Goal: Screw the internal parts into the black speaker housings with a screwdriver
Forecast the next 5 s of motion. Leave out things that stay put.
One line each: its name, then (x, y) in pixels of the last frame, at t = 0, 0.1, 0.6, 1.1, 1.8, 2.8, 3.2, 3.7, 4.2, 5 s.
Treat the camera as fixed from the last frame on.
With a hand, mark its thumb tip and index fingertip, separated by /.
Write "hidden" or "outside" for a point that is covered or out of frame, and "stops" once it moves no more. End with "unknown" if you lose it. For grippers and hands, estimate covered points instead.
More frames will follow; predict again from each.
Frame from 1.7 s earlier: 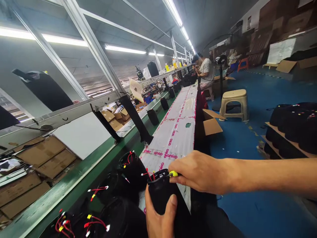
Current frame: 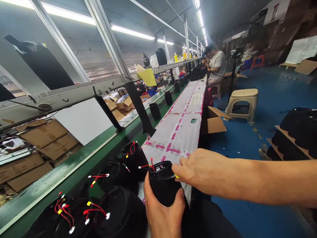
black speaker housing with red wires: (165, 184) (164, 184) (165, 186) (162, 185) (164, 186) (168, 192) (163, 188) (163, 187) (162, 187) (159, 185)
yellow-handled hand tool: (176, 177) (175, 176) (177, 172) (177, 178) (179, 180) (185, 176) (181, 180) (183, 182) (182, 183) (175, 177)
left hand: (174, 186)/(149, 172) (174, 185)/(148, 172) (168, 183)/(159, 172) (170, 183)/(151, 172) (173, 185)/(150, 174) (172, 189)/(159, 172) (170, 184)/(146, 171) (172, 185)/(148, 171) (172, 183)/(147, 170) (168, 178)/(143, 173)
right hand: (184, 176)/(183, 177) (182, 175)/(182, 176) (177, 179)/(182, 175) (176, 181)/(182, 177) (192, 174)/(187, 179) (182, 184)/(185, 181) (185, 180)/(189, 180) (188, 175)/(190, 180) (194, 173)/(190, 178) (184, 170)/(183, 173)

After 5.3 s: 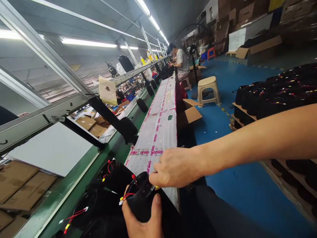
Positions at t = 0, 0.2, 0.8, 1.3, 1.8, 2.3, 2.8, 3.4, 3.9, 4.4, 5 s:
black speaker housing with red wires: (143, 198) (144, 197) (149, 205) (143, 200) stops
yellow-handled hand tool: (156, 187) (158, 182) (157, 177) (158, 182) (160, 184) (159, 191) (157, 190) (154, 193) (159, 186) stops
left hand: (150, 189)/(129, 188) (146, 192)/(131, 184) (141, 202)/(134, 187) (143, 195)/(123, 191) (146, 194)/(123, 191) (150, 193)/(122, 196) (142, 197)/(122, 197) (145, 195)/(122, 196) (146, 194)/(123, 190) (144, 195)/(125, 190) (147, 195)/(125, 190)
right hand: (160, 178)/(160, 176) (158, 184)/(161, 175) (157, 185)/(158, 181) (159, 190)/(164, 181) (162, 185)/(165, 180) (172, 184)/(171, 190) (166, 188)/(165, 191) (169, 189)/(167, 192) (164, 176)/(166, 179) (166, 173)/(164, 178) (166, 173)/(164, 178)

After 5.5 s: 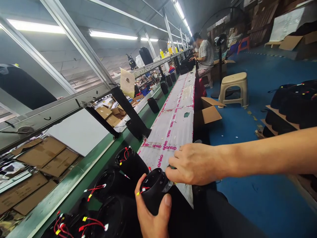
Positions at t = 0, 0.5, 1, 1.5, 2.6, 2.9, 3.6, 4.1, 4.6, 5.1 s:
yellow-handled hand tool: (170, 183) (170, 179) (174, 180) (169, 184) (171, 185) (182, 185) (172, 182) (171, 182) (173, 181) (170, 181)
left hand: (163, 189)/(144, 175) (161, 188)/(143, 174) (158, 188)/(143, 175) (157, 187)/(137, 178) (154, 187)/(137, 180) (154, 183)/(140, 178) (159, 184)/(138, 175) (161, 186)/(139, 175) (162, 187)/(140, 175) (167, 186)/(139, 176)
right hand: (176, 170)/(175, 172) (171, 182)/(175, 173) (172, 184)/(175, 178) (169, 189)/(176, 186) (175, 188)/(180, 191) (182, 188)/(186, 190) (181, 169)/(177, 175) (179, 168)/(176, 175) stops

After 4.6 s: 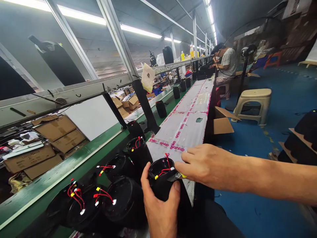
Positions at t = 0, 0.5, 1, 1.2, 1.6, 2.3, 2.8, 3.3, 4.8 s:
yellow-handled hand tool: (182, 176) (180, 175) (181, 171) (179, 173) (180, 175) (180, 176) (179, 175) (177, 176) (188, 180)
right hand: (189, 166)/(186, 171) (189, 166)/(186, 171) (181, 172)/(186, 171) (181, 171)/(185, 171) (183, 171)/(186, 173) (190, 167)/(184, 171) (191, 166)/(184, 171) (194, 171)/(187, 175) (188, 178)/(194, 178)

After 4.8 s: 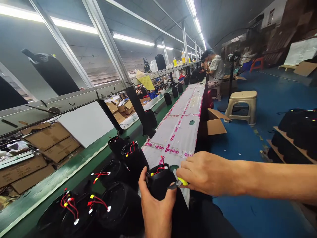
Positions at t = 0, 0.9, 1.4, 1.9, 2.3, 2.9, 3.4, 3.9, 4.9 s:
yellow-handled hand tool: (181, 182) (178, 178) (177, 178) (176, 179) (168, 182) (173, 179) (169, 183) (179, 176) (173, 177)
left hand: (168, 180)/(146, 167) (176, 182)/(152, 167) (174, 182)/(150, 169) (175, 182)/(150, 170) (172, 184)/(148, 170) (174, 184)/(151, 169) (172, 185)/(150, 171) (169, 184)/(148, 171) (168, 186)/(149, 171)
right hand: (181, 180)/(186, 179) (190, 175)/(186, 176) (195, 175)/(185, 177) (193, 177)/(184, 177) (185, 183)/(180, 183) (186, 179)/(183, 181) (184, 182)/(179, 183) (188, 175)/(187, 179) (175, 180)/(179, 177)

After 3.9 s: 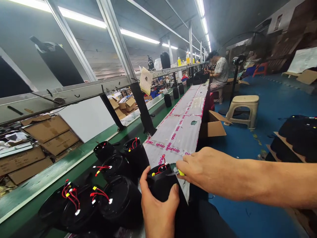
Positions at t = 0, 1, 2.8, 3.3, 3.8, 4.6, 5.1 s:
black speaker housing with red wires: (163, 184) (161, 184) outside stops
yellow-handled hand tool: (180, 173) (174, 173) (92, 151) (141, 119) (182, 175) (174, 178) (176, 179)
black speaker housing with red wires: (104, 151) (104, 151) (83, 158) (107, 126) (159, 225) (159, 195) (161, 194)
right hand: (189, 173)/(189, 176) (176, 177)/(180, 174) (96, 154)/(95, 149) (139, 120)/(134, 118) (180, 206)/(181, 195) (178, 180)/(181, 180) (184, 178)/(184, 181)

